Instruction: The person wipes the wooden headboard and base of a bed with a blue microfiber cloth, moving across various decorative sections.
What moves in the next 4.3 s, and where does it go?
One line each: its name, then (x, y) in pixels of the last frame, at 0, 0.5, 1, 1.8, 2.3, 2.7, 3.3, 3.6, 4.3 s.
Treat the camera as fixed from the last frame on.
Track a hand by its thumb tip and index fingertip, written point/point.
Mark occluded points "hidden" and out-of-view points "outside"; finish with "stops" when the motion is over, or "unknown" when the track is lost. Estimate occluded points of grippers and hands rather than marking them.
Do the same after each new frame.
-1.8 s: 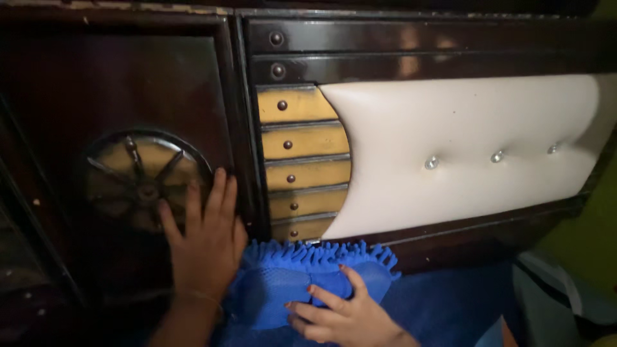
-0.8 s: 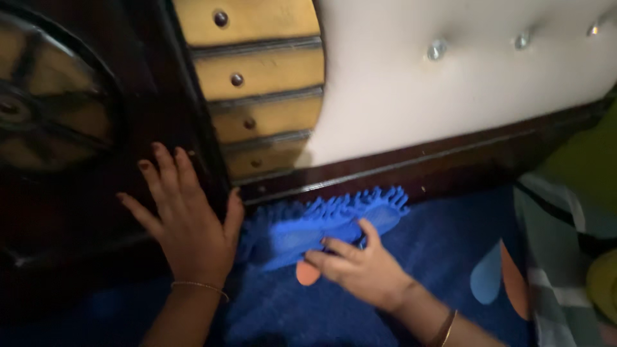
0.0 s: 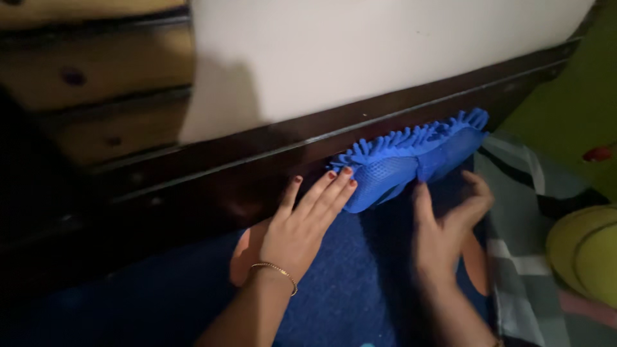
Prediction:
blue microfiber duster pad: (410, 159) (433, 147) (470, 98) (349, 158) (323, 143) (395, 134) (462, 101) (456, 116) (233, 48)
left hand: (322, 215)/(354, 178) (326, 214)/(358, 182) (338, 180)/(363, 145) (241, 225)/(255, 186) (251, 191)/(248, 163) (320, 176)/(323, 148) (359, 156)/(379, 120) (314, 178)/(336, 142) outside
right hand: (423, 185)/(457, 176) (436, 144)/(469, 143) (495, 82)/(475, 68) (344, 156)/(385, 162) (317, 134)/(358, 155) (395, 125)/(428, 144) (469, 97)/(497, 107) (462, 107)/(482, 114) (189, 114)/(224, 49)

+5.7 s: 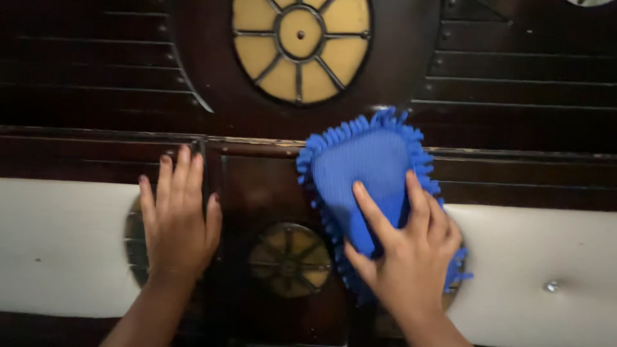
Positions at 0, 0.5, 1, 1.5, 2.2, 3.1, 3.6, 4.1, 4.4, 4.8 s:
blue microfiber duster pad: (381, 202) (281, 180) (257, 237) (302, 314) (334, 196) (323, 180) (484, 156) (377, 144) (358, 143) (338, 141)
left hand: (217, 201)/(199, 160) (197, 165)/(179, 124) (185, 163)/(174, 123) (183, 165)/(175, 122) (187, 171)/(178, 125) (186, 167)/(177, 122) (236, 107)/(228, 67) (309, 101)/(286, 89) (288, 131)/(269, 110) (136, 90)/(117, 71)
right hand: (346, 252)/(354, 198) (255, 225)/(248, 164) (232, 283)/(226, 233) outside/(269, 327) (316, 252)/(301, 204) (308, 230)/(287, 177) (448, 194)/(457, 128) (393, 165)/(373, 139) unknown

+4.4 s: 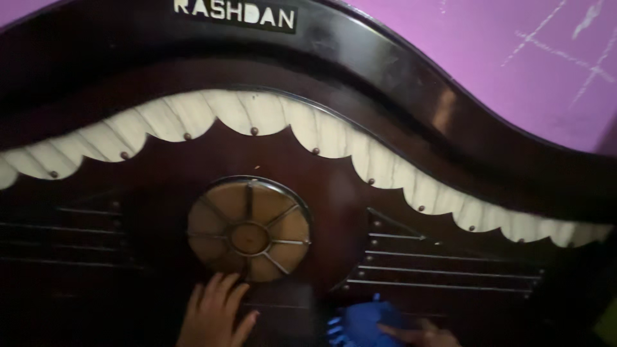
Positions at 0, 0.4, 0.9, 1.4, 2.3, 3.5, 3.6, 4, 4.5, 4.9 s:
blue microfiber duster pad: (297, 330) (286, 313) (181, 315) (173, 310) (80, 288) outside outside outside outside outside
left hand: (249, 314)/(237, 281) (133, 289)/(117, 262) (112, 265)/(93, 256) (58, 269)/(33, 257) (16, 262)/(7, 247) outside outside outside outside outside

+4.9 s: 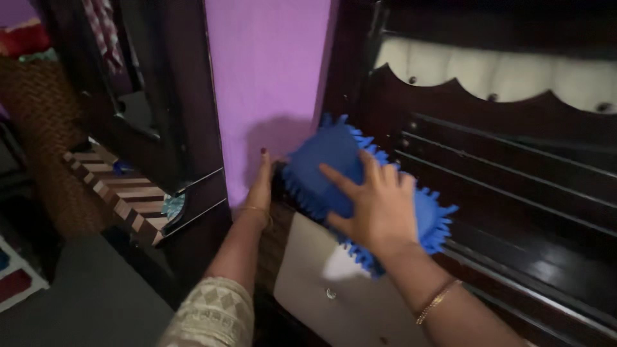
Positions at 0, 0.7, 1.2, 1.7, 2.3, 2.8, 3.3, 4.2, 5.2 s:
blue microfiber duster pad: (364, 193) (348, 172) (318, 252) (296, 311) (297, 265) outside (317, 327) outside outside
left hand: (261, 152)/(277, 156) (231, 229)/(242, 228) (208, 270)/(213, 276) (209, 273)/(215, 283) (251, 311)/(261, 312) (254, 321)/(256, 309) (254, 324)/(253, 311) (334, 338)/(320, 311) outside
right hand: (332, 215)/(323, 164) (313, 199)/(312, 151) (283, 332)/(283, 319) (264, 324)/(263, 304) (275, 281)/(261, 258) outside (297, 344)/(286, 319) outside outside

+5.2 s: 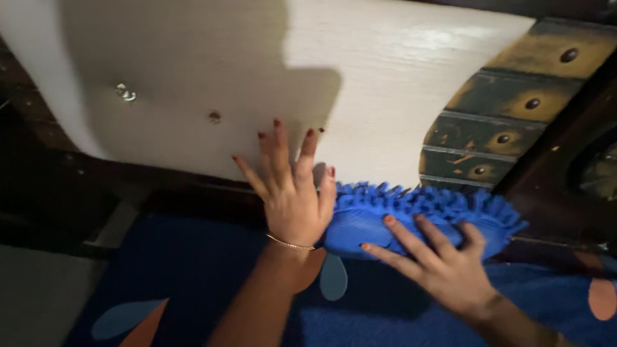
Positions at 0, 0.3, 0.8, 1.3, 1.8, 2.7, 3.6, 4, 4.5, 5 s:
blue microfiber duster pad: (422, 224) (528, 167) (539, 125) (590, 69) (568, 24) (499, 145) outside (585, 160) (592, 184) outside
left hand: (331, 173)/(307, 137) (345, 156)/(344, 114) (439, 66)/outside (437, 67)/outside (426, 85)/(444, 21) (440, 72)/outside (568, 118)/outside (544, 160)/outside (538, 165)/outside (554, 149)/outside
right hand: (411, 258)/(371, 246) (466, 231)/(510, 190) (459, 175)/(549, 128) (488, 129)/(571, 67) (477, 80)/(593, 8) (447, 187)/(512, 145) (572, 125)/outside (493, 190)/(582, 156) (508, 206)/(607, 189) outside

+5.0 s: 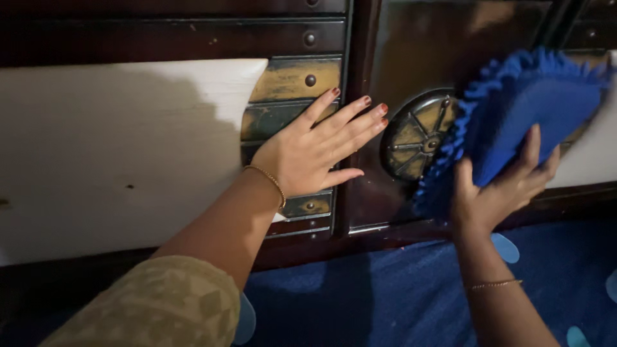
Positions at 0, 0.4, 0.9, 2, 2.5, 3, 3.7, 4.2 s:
blue microfiber duster pad: (511, 130) (455, 85) (517, 120) (445, 213) (330, 255) (416, 238) (318, 255) (430, 175)
left hand: (364, 175)/(385, 118) (365, 177)/(395, 125) (368, 170)/(383, 113) (374, 167)/(386, 116) (379, 169)/(389, 125) (372, 167)/(390, 126) (406, 168)/(417, 124) (337, 96)/(338, 29)
right hand: (466, 171)/(534, 140) (410, 133)/(475, 75) (461, 163)/(536, 130) (438, 210)/(488, 226) (333, 256)/(369, 266) (422, 236)/(447, 250) (307, 258)/(348, 265) (389, 196)/(455, 178)

